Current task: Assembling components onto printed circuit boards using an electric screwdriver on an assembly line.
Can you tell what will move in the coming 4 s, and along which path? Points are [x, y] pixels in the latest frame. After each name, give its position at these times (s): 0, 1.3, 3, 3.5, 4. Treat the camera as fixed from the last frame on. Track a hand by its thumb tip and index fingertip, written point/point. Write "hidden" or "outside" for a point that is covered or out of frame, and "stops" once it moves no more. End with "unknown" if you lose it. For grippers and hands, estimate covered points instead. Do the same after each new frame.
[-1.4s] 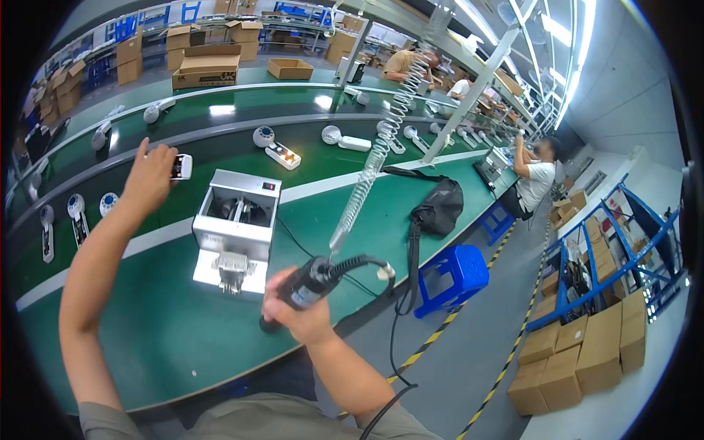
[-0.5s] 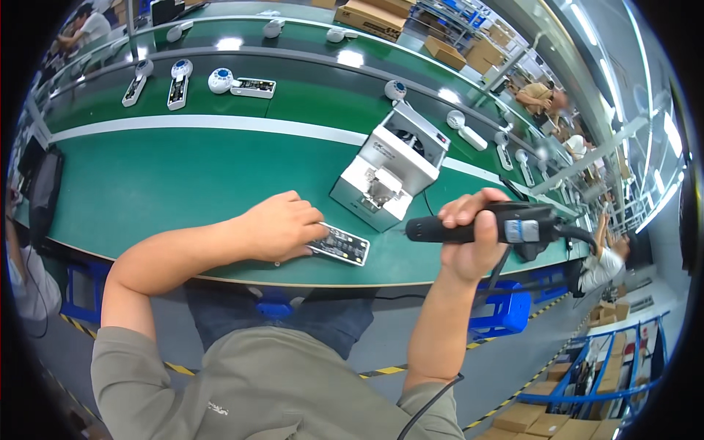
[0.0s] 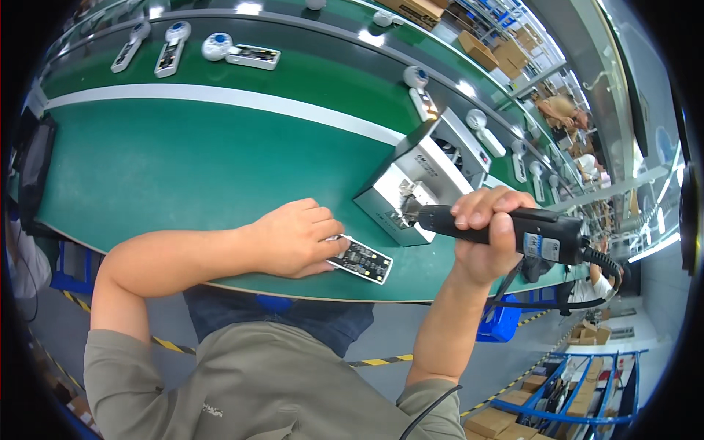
black electric screwdriver: [503, 231] [481, 258] [485, 225] [448, 230] [441, 212]
left hand: [326, 262]/[340, 243] [318, 256]/[330, 239] [314, 255]/[327, 236] unknown
right hand: [499, 217]/[502, 203] [483, 255]/[486, 224] [487, 216]/[494, 193] [457, 223]/[452, 191] [441, 201]/[432, 174]

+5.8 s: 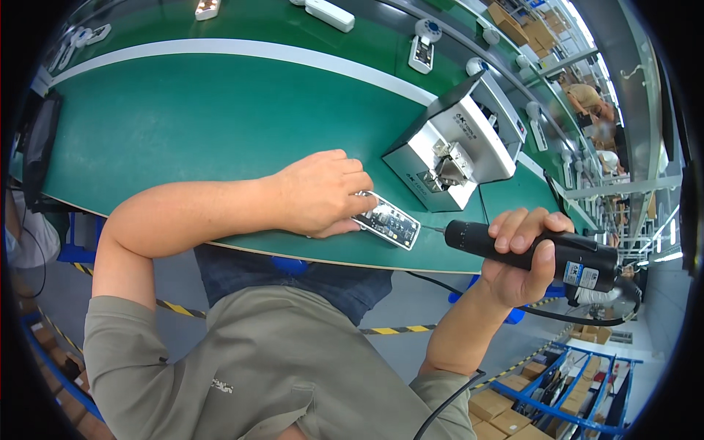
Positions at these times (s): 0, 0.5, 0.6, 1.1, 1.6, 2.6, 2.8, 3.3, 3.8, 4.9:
black electric screwdriver: [532, 252] [512, 266] [512, 266] [508, 265] [549, 222] [492, 237] [487, 232] [511, 243] [513, 237] [507, 226]
white handheld device with exposed circuit board: [365, 209] [378, 212] [376, 212] [375, 207] [375, 210] [358, 204] [356, 203] [352, 214] [353, 206] [229, 1]
white handheld device with exposed circuit board: [477, 71] [477, 71] [477, 71] [477, 71] [477, 71] [477, 71] [477, 71] [477, 71] [477, 71] [320, 10]
left hand: [355, 221]/[370, 202] [352, 220]/[370, 200] [352, 221]/[369, 201] [352, 219]/[370, 200] [354, 221]/[369, 202] [356, 220]/[369, 202] [354, 218]/[367, 200] [360, 222]/[377, 195] [347, 216]/[360, 192] [315, 10]/[332, 4]
right hand: [546, 247]/[553, 217] [522, 264]/[530, 238] [521, 265]/[528, 239] [515, 266]/[519, 244] [556, 209]/[559, 189] [493, 238]/[502, 208] [482, 238]/[493, 208] [527, 234]/[527, 212] [524, 227]/[527, 213] [518, 217]/[518, 201]

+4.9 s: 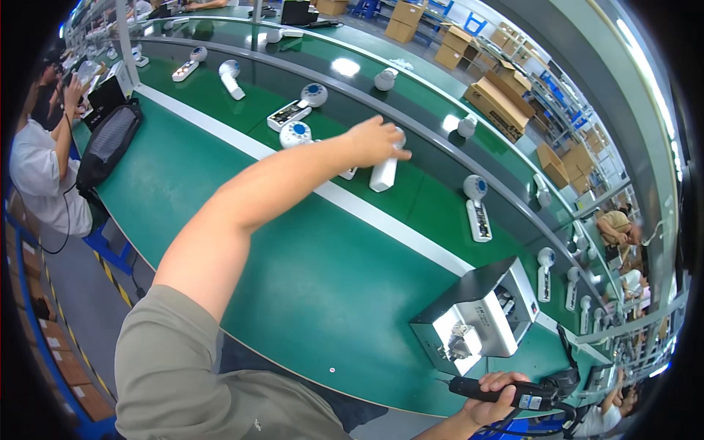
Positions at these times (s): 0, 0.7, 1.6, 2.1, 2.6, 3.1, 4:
black electric screwdriver: [502, 393] [507, 387] [508, 388] [494, 393] [484, 419] [481, 433] [495, 422]
white handheld device with exposed circuit board: [386, 163] [378, 333] [386, 342] [388, 345] [391, 351] [391, 353] [388, 348]
left hand: [382, 153]/[398, 149] [375, 337]/[388, 324] [373, 348]/[384, 337] [371, 347]/[385, 339] [391, 370]/[401, 360] [398, 373]/[395, 369] [383, 361]/[397, 346]
right hand: [514, 386]/[519, 372] [509, 379]/[519, 365] [518, 380]/[525, 363] [504, 391]/[512, 372] [499, 436]/[518, 408] outside/[508, 426] [504, 426]/[520, 404]

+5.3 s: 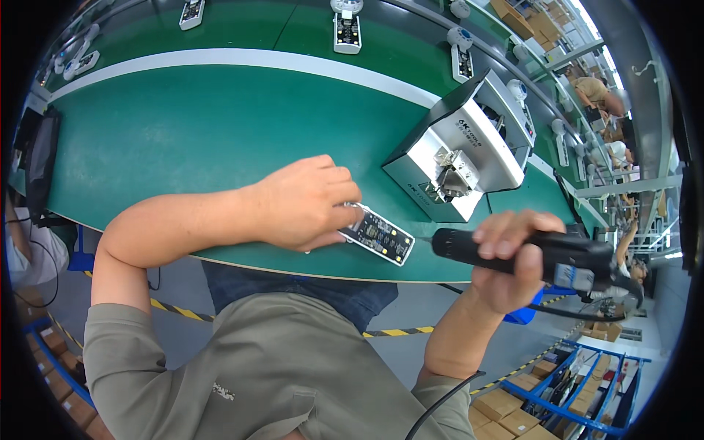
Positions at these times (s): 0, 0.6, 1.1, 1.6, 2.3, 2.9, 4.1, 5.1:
black electric screwdriver: [523, 255] [549, 230] [497, 231] [493, 225] [564, 239] [531, 261] [555, 261] [517, 296]
left hand: [336, 230]/[353, 211] [344, 236]/[357, 215] [343, 235]/[359, 216] [348, 237]/[358, 216] [345, 235]/[359, 216] [343, 234]/[361, 214] [350, 235]/[356, 217] [342, 232]/[360, 214]
right hand: [538, 249]/[548, 225] [558, 226]/[561, 193] [502, 229]/[504, 188] [493, 220]/[496, 193] [586, 233]/[588, 212] [543, 262]/[558, 223] [582, 258]/[592, 234] [525, 296]/[536, 267]

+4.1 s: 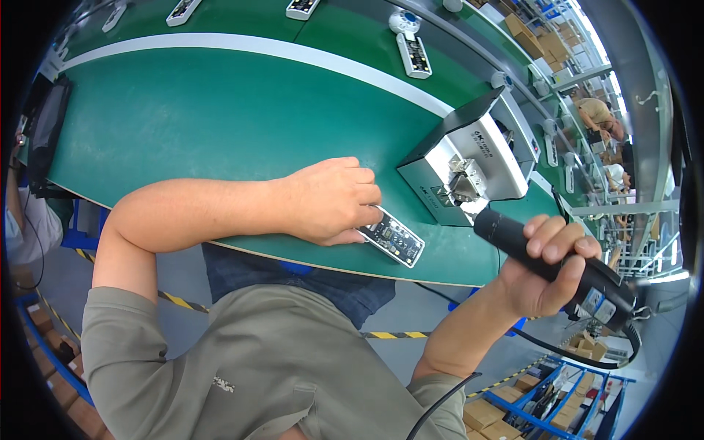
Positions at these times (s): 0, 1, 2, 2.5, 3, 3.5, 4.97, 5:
black electric screwdriver: [553, 264] [517, 296] [510, 293] [514, 295] [510, 268] [507, 258] [551, 242] [550, 238]
white handheld device with exposed circuit board: [372, 223] [381, 228] [385, 218] [378, 224] [328, 38] [314, 19] stops
white handheld device with exposed circuit board: [410, 45] [410, 45] [410, 45] [410, 45] [410, 45] outside [430, 209] [428, 208]
left hand: [359, 233]/[366, 216] [351, 230]/[370, 213] [351, 232]/[369, 215] [357, 231]/[366, 215] [320, 62]/[334, 41] outside [390, 207]/[398, 195] [389, 206]/[397, 194]
right hand: [577, 261]/[587, 241] [524, 296]/[535, 270] [518, 303]/[526, 278] [525, 307]/[531, 280] [518, 262]/[520, 243] [518, 256]/[520, 236] [560, 237]/[565, 221] [560, 235]/[564, 220]

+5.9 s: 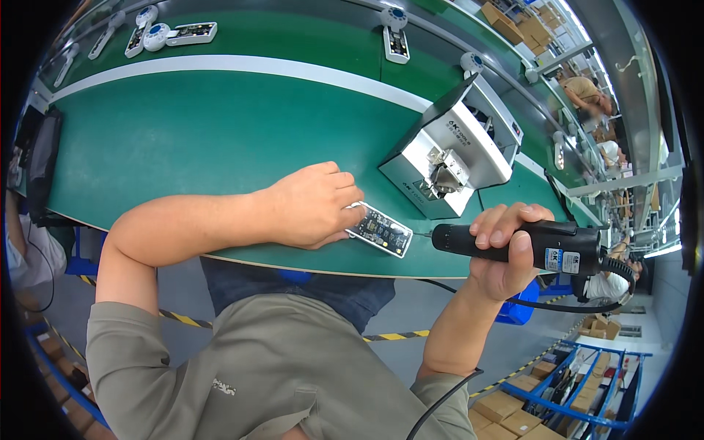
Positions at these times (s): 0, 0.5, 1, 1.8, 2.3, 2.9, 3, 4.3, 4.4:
black electric screwdriver: [517, 244] [511, 238] [552, 234] [492, 212] [479, 198] [552, 213] [547, 209] [508, 262] [507, 261]
right hand: [523, 237]/[528, 207] [509, 230]/[514, 207] [557, 216]/[568, 195] [495, 204]/[497, 167] [466, 186]/[470, 167] [563, 197]/[569, 184] [555, 191]/[557, 177] [509, 262]/[518, 234] [508, 262]/[514, 236]

